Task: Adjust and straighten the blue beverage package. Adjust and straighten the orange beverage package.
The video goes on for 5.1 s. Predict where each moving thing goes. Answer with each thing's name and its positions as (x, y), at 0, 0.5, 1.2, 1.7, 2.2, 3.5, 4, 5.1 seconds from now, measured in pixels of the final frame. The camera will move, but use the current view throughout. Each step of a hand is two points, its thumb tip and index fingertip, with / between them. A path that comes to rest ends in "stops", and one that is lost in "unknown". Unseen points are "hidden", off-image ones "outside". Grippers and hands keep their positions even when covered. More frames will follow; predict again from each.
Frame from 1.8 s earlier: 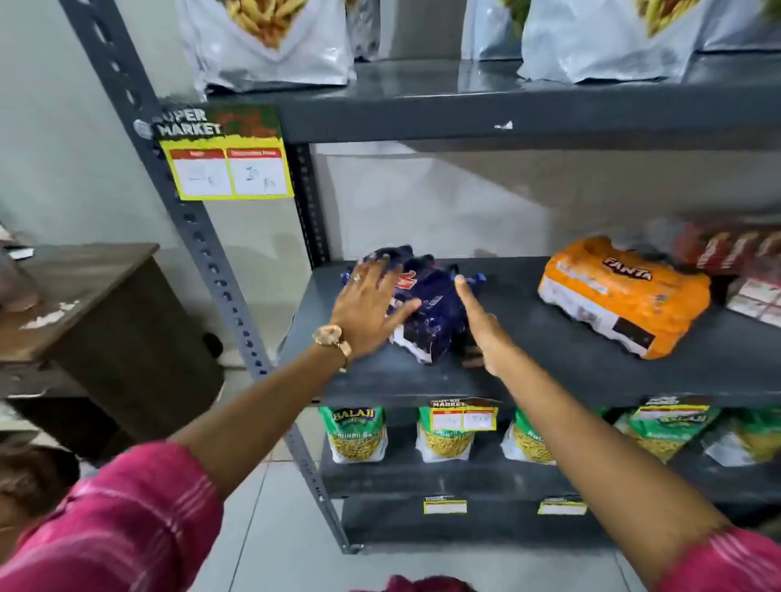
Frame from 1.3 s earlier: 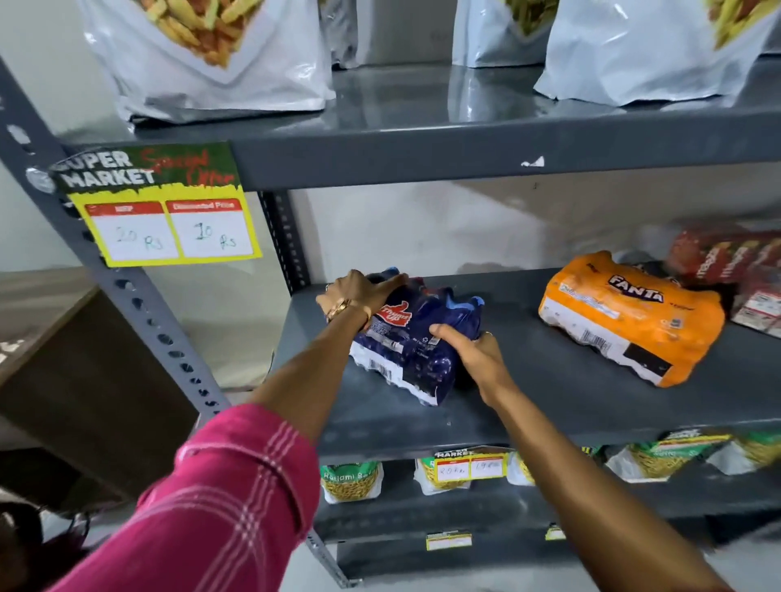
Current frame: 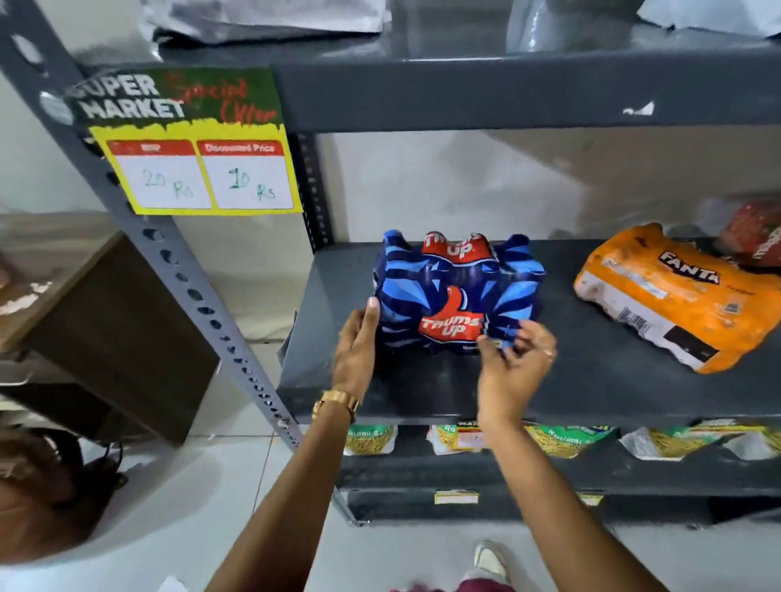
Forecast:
blue Thums Up bottle pack: (458, 293) (451, 307) (429, 345) (409, 347) stops
orange Fanta bottle pack: (679, 297) (679, 297) (679, 297) (679, 297) (686, 300) (696, 291) (695, 299) (696, 343)
left hand: (385, 307)/(395, 314) (398, 363)/(374, 334) (372, 411)/(348, 373) (458, 430)/(404, 389) (650, 246)/(613, 237) (634, 314)/(609, 302) (668, 357)/(631, 340) (671, 407)/(605, 371)
right hand: (478, 341)/(515, 320) (476, 395)/(504, 344) (484, 418)/(505, 379) (596, 375)/(623, 334) (750, 290)/(720, 309) (756, 353)/outside (743, 361)/(741, 311) (749, 416)/(766, 374)

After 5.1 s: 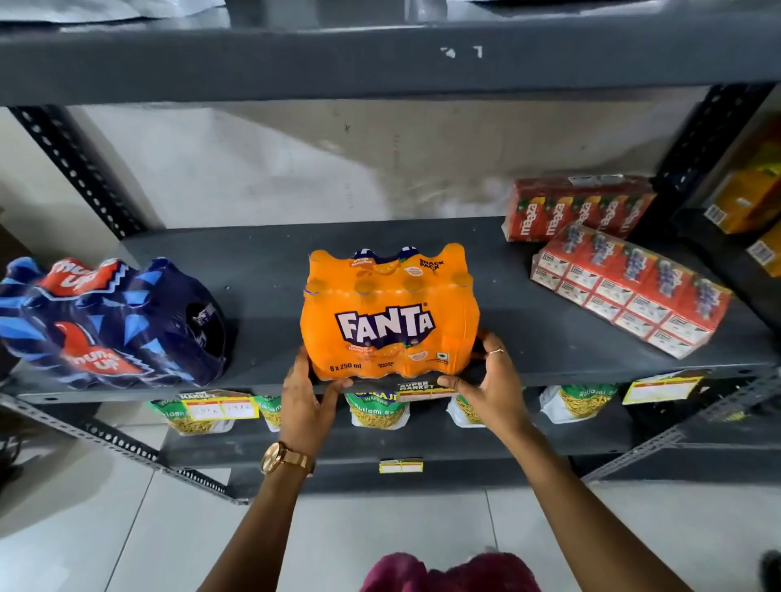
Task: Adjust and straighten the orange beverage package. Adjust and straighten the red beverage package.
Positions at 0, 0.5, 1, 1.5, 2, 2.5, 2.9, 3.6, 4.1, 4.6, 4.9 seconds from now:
red Maaza carton pack: (631, 289) (593, 289) (565, 302) (544, 283) (557, 295) (588, 300) (583, 307) (610, 334) (611, 334) (659, 329) (659, 329)
left hand: (355, 374)/(317, 344) (595, 329)/(586, 291) (590, 226)/(555, 242) (550, 248)/(528, 255) (703, 268)/(662, 235) (683, 305)/(629, 233) (631, 376)/(577, 331) (597, 373)/(564, 357) (566, 384)/(547, 367) (578, 384)/(545, 356) (419, 391)/(326, 347)
right hand: (435, 380)/(464, 342) (682, 310)/(710, 307) (686, 306)/(687, 297) (655, 326)/(705, 253) (598, 396)/(640, 328) (698, 344)/(725, 297) (702, 374)/(703, 315) (718, 370)/(727, 343) (712, 378)/(719, 358) (733, 364)/(766, 337) (487, 407)/(516, 333)

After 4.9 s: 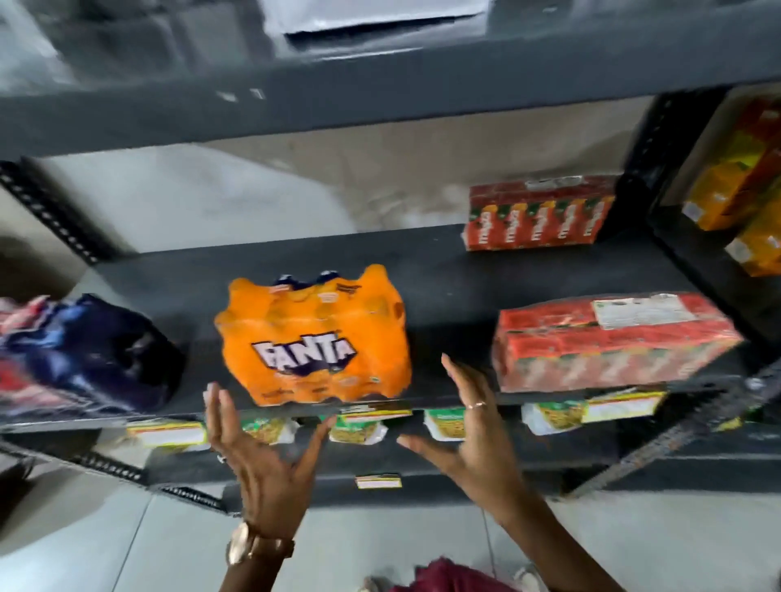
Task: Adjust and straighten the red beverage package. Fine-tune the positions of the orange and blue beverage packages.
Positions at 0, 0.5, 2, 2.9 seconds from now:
blue Thums Up bottle pack: (79, 356) (79, 356) (131, 347) (143, 344)
left hand: (333, 421)/(230, 380) (278, 406)/(263, 382) (44, 428)/(23, 384) (36, 420)/(33, 396)
right hand: (401, 436)/(441, 355) (367, 401)/(401, 365) (115, 417)/(168, 379) (136, 416)/(171, 388)

